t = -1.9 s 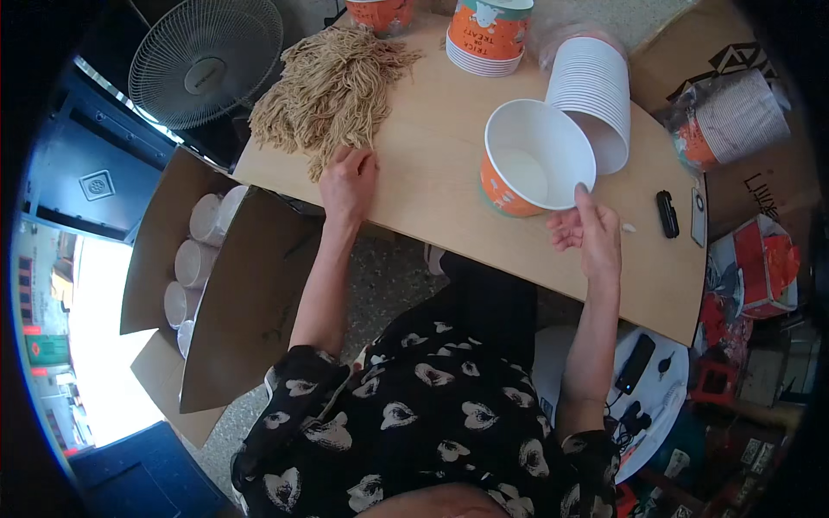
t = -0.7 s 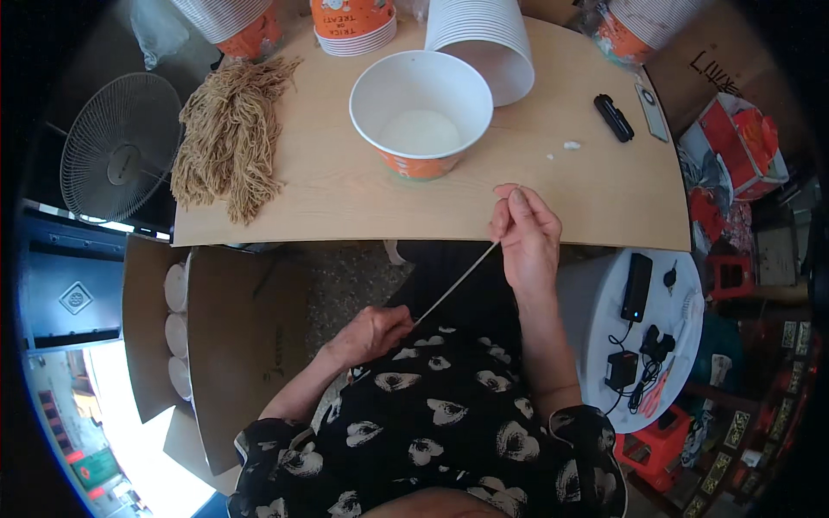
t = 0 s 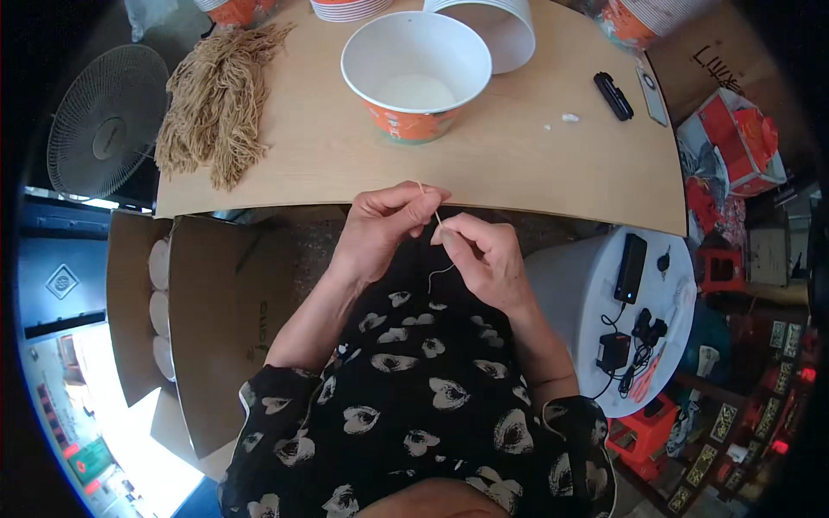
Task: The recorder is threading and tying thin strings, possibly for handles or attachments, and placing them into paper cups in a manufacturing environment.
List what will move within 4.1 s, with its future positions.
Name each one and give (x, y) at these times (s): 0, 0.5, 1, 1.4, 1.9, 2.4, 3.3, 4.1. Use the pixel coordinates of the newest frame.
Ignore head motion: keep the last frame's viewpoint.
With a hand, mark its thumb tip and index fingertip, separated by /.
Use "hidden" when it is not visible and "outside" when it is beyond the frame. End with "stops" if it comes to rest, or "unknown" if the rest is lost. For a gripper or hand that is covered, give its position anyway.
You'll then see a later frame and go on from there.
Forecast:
thin tan twine string: (437, 218) (437, 230) (450, 203) (485, 195) (473, 205) (466, 182) (458, 163) (465, 160)
left hand: (430, 200)/(443, 195) (431, 210)/(437, 199) (438, 190)/(445, 175) (404, 122)/(414, 87) (446, 181)/(450, 164) (409, 116)/(415, 88) (409, 136)/(409, 122) (425, 111)/(435, 90)
right hand: (448, 233)/(441, 237) (435, 237)/(434, 192) (447, 193)/(446, 188) (477, 150)/(463, 140) (483, 177)/(470, 154) (452, 159)/(452, 163) (447, 144)/(446, 150) (452, 136)/(449, 141)

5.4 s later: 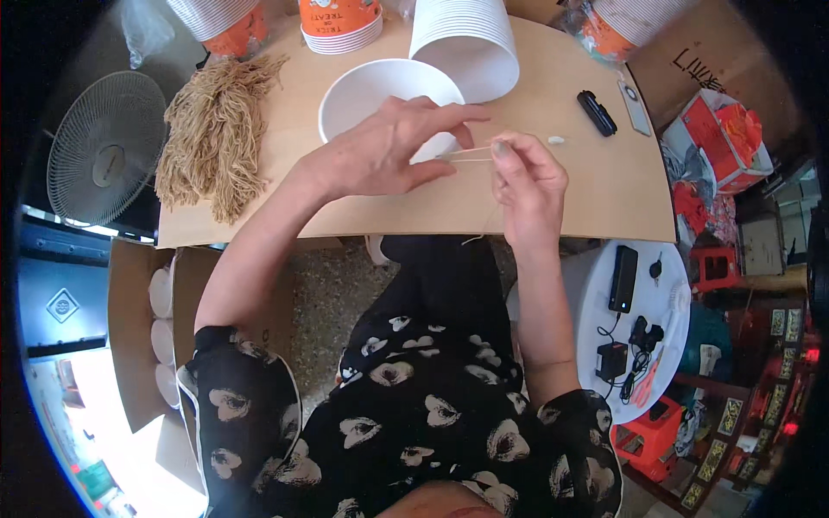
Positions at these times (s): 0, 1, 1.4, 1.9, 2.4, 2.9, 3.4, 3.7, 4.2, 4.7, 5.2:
orange and white paper bucket: (389, 110) (380, 145) stops
thin tan twine string: (471, 155) (498, 160) (494, 165) (502, 164) (492, 154) (490, 153) (507, 143) (493, 135) (480, 141) (476, 156) (472, 158)
left hand: (444, 168)/(487, 114) (482, 168)/(480, 180) (479, 140)/(484, 168) (481, 162)/(487, 166) (488, 162)/(499, 137) (468, 162)/(484, 151) (472, 150)/(471, 147) (467, 138)/(469, 140) (466, 139)/(472, 132) (469, 146)/(471, 143) (466, 145)/(467, 148)
right hand: (496, 147)/(489, 140) (516, 157)/(513, 153) (523, 168)/(519, 162) (521, 163)/(516, 156) (500, 147)/(493, 143) (498, 151)/(493, 150) (534, 126)/(514, 108) (515, 139)/(515, 118) (477, 160)/(490, 151) (483, 157)/(482, 150) (480, 154)/(482, 148)

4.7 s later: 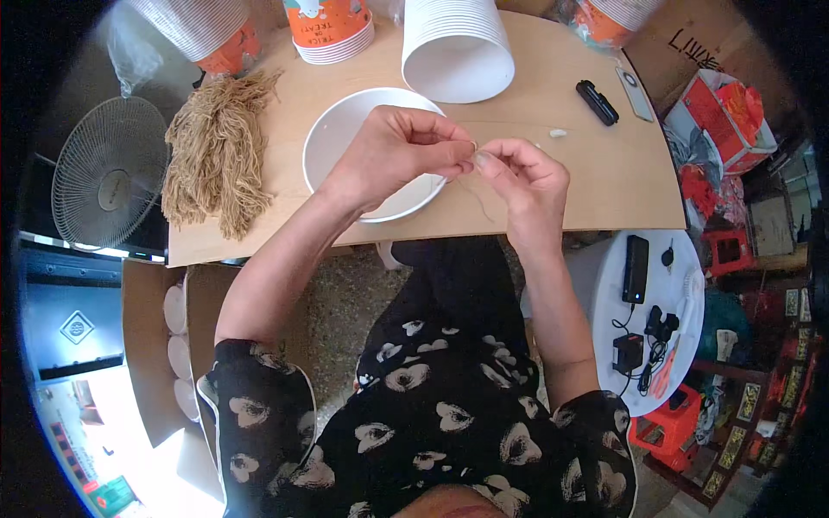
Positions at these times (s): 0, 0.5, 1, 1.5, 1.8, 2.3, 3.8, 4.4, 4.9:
thin tan twine string: (474, 158) (471, 160) (475, 159) (475, 160) (476, 162) (475, 166) (484, 171) stops
left hand: (466, 148)/(469, 145) (463, 148)/(465, 150) (458, 150)/(465, 150) (462, 155)/(469, 155) (461, 158)/(469, 158) (467, 164)/(472, 162) (472, 170)/(480, 167) (473, 173)/(477, 166) (468, 170)/(473, 162)
right hand: (481, 158)/(481, 151) (478, 155)/(480, 149) (493, 155)/(492, 139) (483, 161)/(483, 145) (485, 167)/(485, 148) (483, 167)/(485, 152) (493, 164)/(486, 153) (490, 171)/(488, 166) (502, 166)/(488, 158)

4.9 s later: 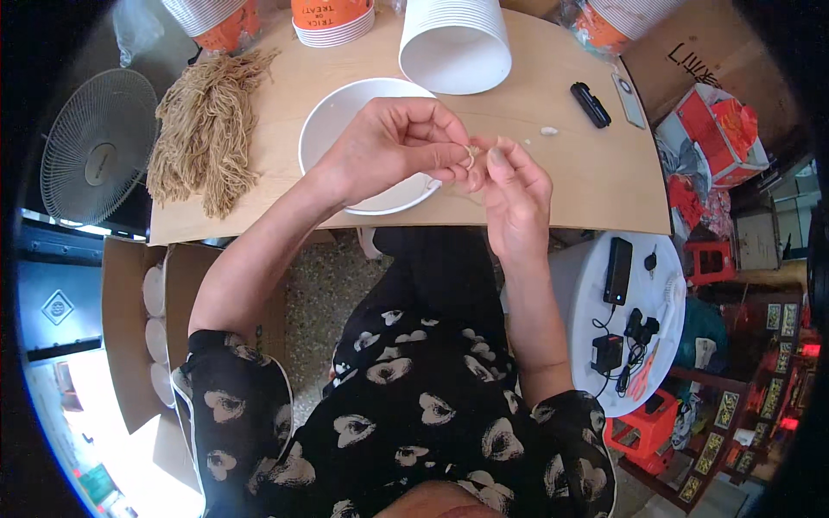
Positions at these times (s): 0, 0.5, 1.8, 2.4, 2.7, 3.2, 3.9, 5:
orange and white paper bucket: (372, 145) (372, 145) (372, 145) (372, 145) (372, 145) (372, 145) (359, 127) (327, 109)
thin tan twine string: (471, 159) (471, 162) (484, 142) (514, 150) (524, 167) (536, 176) (460, 247) (406, 240)
left hand: (458, 155)/(464, 148) (458, 158)/(462, 152) (471, 158)/(478, 154) (457, 172)/(459, 167) (436, 185)/(441, 176) (446, 188)/(453, 181) (302, 99)/(310, 68) (382, 262)/(379, 253)
right hand: (493, 154)/(479, 145) (492, 152)/(484, 146) (503, 132)/(498, 130) (555, 137)/(544, 134) (606, 168)/(593, 161) (616, 180)/(603, 172) (522, 286)/(514, 288) (432, 228)/(431, 233)

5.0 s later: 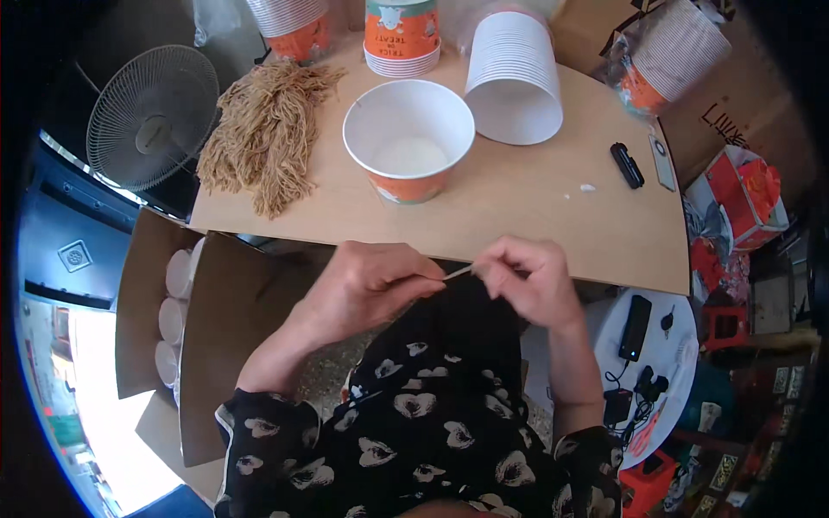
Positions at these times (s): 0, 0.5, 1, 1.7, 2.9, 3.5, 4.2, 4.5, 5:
orange and white paper bucket: (408, 140) (425, 144) (433, 153) (426, 153) (437, 147) (445, 139) (451, 138) stops
thin tan twine string: (459, 272) (254, 69) (408, 150) (408, 143) (406, 144) (408, 140) (420, 131) (419, 130) (390, 133)
left hand: (434, 287)/(434, 279) (228, 116)/(221, 88) (411, 221)/(411, 210) (428, 188)/(425, 184) (422, 185)/(416, 178) (427, 196)/(409, 178) (427, 162)/(426, 164) (426, 164)/(424, 165) (385, 140)/(390, 125)
right hand: (482, 265)/(479, 269) (471, 183)/(462, 178) (456, 189)/(445, 182) (448, 183)/(441, 170) (440, 171)/(432, 175) (439, 170)/(444, 172) (452, 128)/(446, 145) (445, 135)/(450, 162) (449, 166)/(449, 170)

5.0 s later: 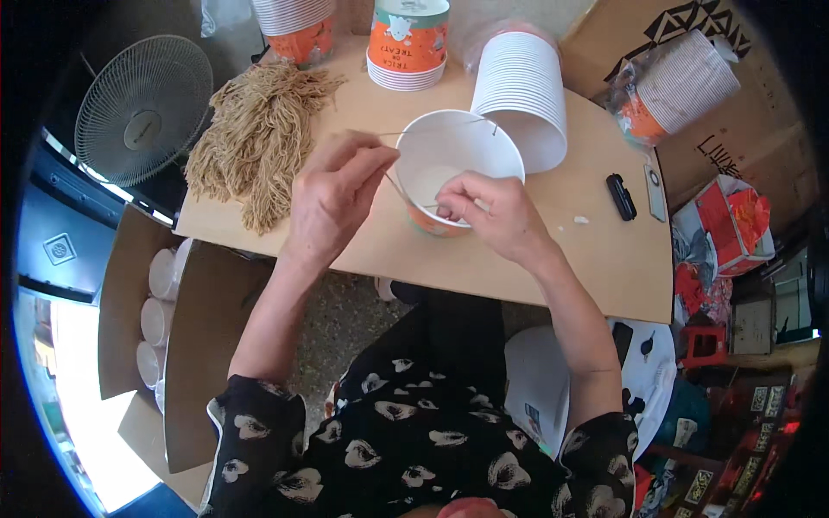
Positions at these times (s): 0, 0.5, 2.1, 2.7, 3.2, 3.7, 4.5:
orange and white paper bucket: (457, 172) (459, 163) (444, 162) stops
thin tan twine string: (390, 162) (444, 138) (470, 162) (443, 179) (483, 144) (429, 174) (428, 174)
left hand: (385, 170)/(392, 155) (456, 129)/(467, 119) (443, 208)/(456, 205) (430, 195)/(426, 171) (419, 191)/(421, 176) (414, 184)/(413, 175) (410, 173)/(414, 169)
right hand: (447, 200)/(447, 203) (457, 193)/(463, 188) (465, 180)/(462, 183) (446, 165)/(439, 168) (429, 169)/(429, 183) (433, 157)/(425, 163) (426, 192)/(437, 180)

